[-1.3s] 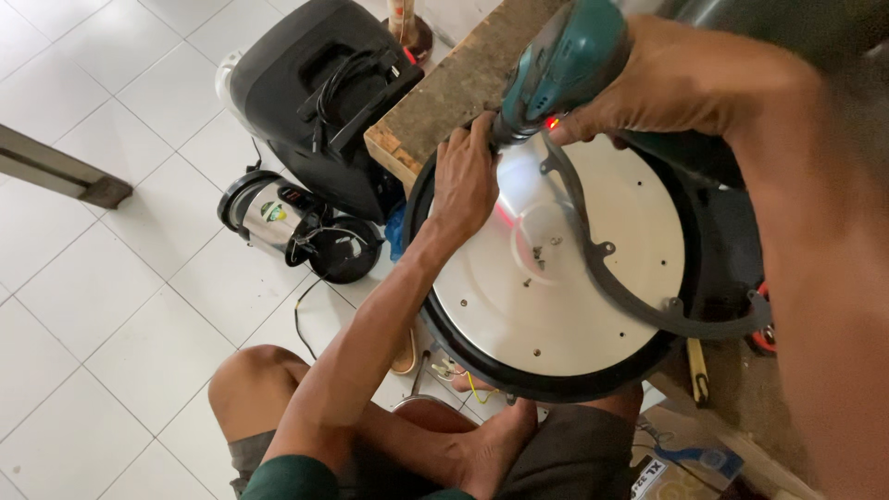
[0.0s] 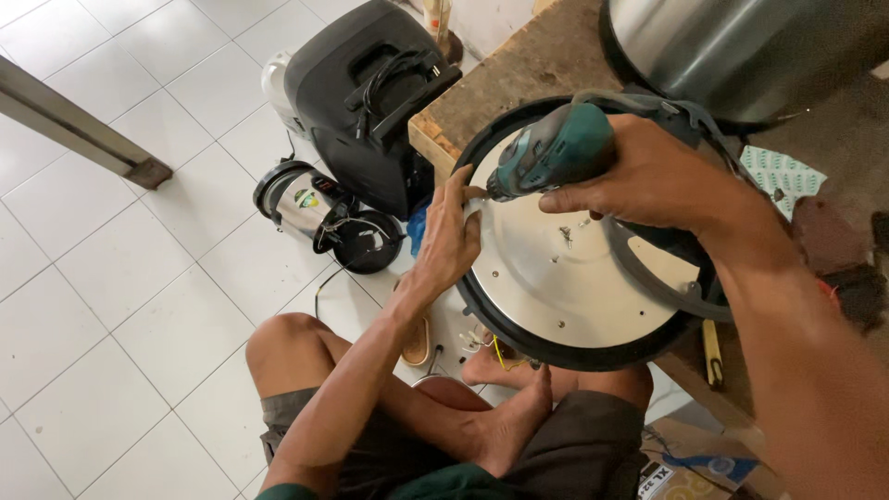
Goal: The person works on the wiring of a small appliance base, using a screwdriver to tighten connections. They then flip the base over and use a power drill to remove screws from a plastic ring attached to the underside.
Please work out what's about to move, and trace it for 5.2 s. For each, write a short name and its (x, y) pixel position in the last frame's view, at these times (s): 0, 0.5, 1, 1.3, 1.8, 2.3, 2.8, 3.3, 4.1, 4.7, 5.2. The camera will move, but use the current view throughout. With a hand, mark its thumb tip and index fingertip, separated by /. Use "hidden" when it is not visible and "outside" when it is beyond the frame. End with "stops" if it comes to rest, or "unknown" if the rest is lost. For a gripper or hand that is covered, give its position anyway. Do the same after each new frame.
teal cordless power drill: (558, 150) (534, 155) (542, 128) (576, 146) (686, 186) (584, 254) (582, 253) (561, 262) (582, 246) (707, 288) (679, 336)
left hand: (471, 219)/(468, 168) (471, 219)/(472, 168) (475, 211)/(477, 160) (479, 197)/(485, 168) (492, 240)/(491, 203) (500, 292)/(493, 264) (495, 290)/(489, 269) (497, 292)/(489, 266) (496, 277)/(496, 270) (546, 324)/(533, 290) (517, 342)/(469, 309)
right hand: (539, 205)/(541, 176) (531, 209)/(522, 174) (536, 189)/(538, 163) (564, 204)/(560, 161) (655, 249)/(645, 179) (581, 315)/(551, 245) (577, 314)/(549, 245) (567, 322)/(527, 258) (587, 310)/(547, 245) (698, 356)/(674, 248) (676, 390)/(647, 283)

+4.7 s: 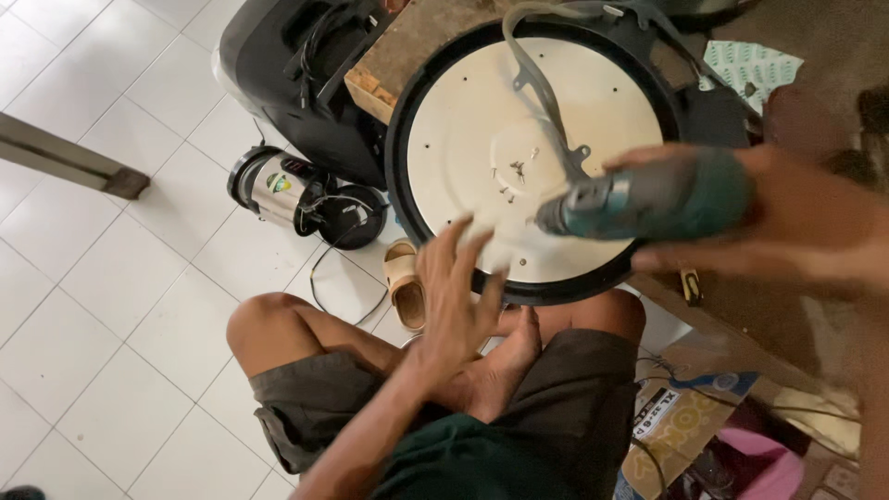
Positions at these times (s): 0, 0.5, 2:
teal cordless power drill: (646, 197) (624, 253) (578, 226)
left hand: (499, 264)/(482, 231) (478, 288)/(434, 264) (480, 263)/(445, 241)
right hand: (640, 268)/(613, 162) (622, 307)/(591, 204) (569, 279)/(525, 203)

